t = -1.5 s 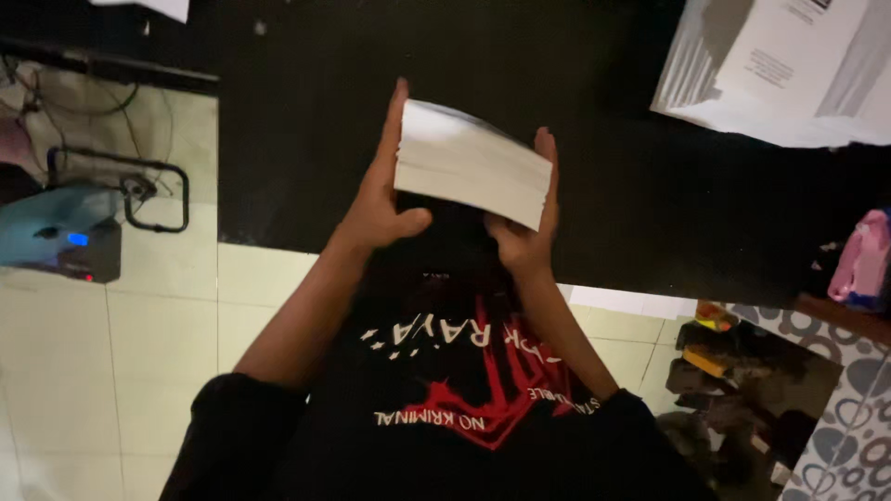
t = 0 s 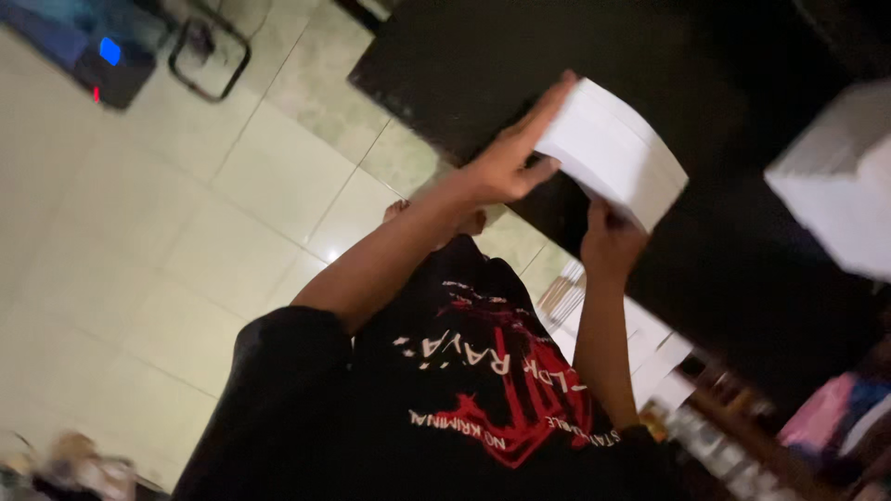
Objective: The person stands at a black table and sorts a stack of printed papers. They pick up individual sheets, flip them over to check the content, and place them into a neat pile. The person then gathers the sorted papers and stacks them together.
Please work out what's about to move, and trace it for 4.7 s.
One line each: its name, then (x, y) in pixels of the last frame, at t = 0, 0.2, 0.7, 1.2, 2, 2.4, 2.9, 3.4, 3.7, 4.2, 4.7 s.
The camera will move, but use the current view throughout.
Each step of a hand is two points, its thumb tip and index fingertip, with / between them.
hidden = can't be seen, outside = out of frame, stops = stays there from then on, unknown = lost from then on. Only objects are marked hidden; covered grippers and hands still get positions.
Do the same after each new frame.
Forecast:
stack of white printed papers: (613, 150) (598, 133) (590, 139) (592, 147) (591, 151) (585, 160) (584, 161) (585, 154) (583, 160) (593, 193) (597, 281)
left hand: (563, 160)/(569, 82) (541, 150)/(533, 74) (518, 158)/(526, 88) (528, 167)/(534, 91) (518, 156)/(533, 87) (515, 159)/(536, 96) (519, 162)/(533, 99) (513, 161)/(531, 97) (513, 163)/(534, 104) (521, 184)/(563, 131) (603, 274)/(603, 292)
right hand: (599, 198)/(629, 178) (592, 181)/(611, 158) (589, 188)/(601, 166) (587, 187)/(597, 173) (584, 186)/(664, 157) (547, 192)/(598, 121) (515, 178)/(562, 97) (560, 179)/(594, 101) (579, 186)/(606, 121) (600, 232)/(631, 171) (661, 320)/(598, 237)

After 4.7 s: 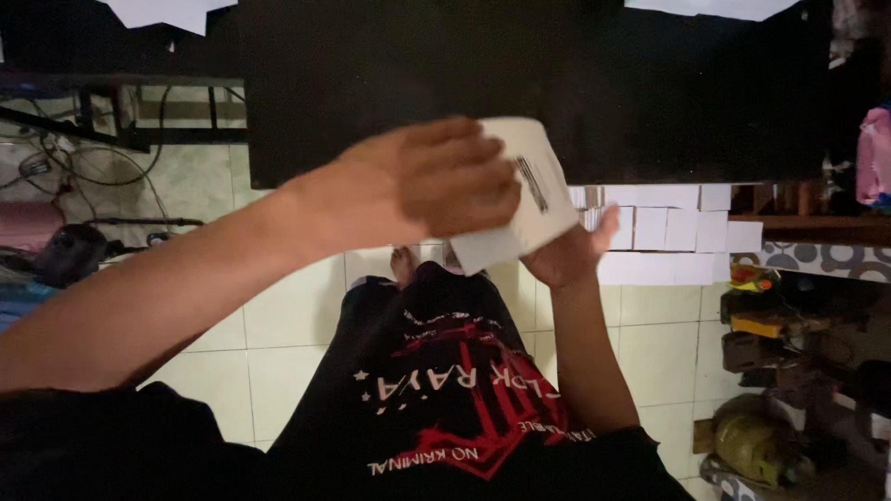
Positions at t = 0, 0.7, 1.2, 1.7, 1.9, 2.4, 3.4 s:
stack of white printed papers: (512, 192) (614, 79) outside outside outside outside outside
left hand: (506, 179)/(506, 191) (567, 78)/(547, 40) outside (553, 47)/(539, 14) (519, 62)/(518, 34) (513, 48)/(511, 31) (509, 91)/(468, 34)
right hand: (609, 215)/(527, 169) (619, 152)/(626, 123) outside outside outside (684, 1)/(664, 31) (531, 78)/(560, 32)

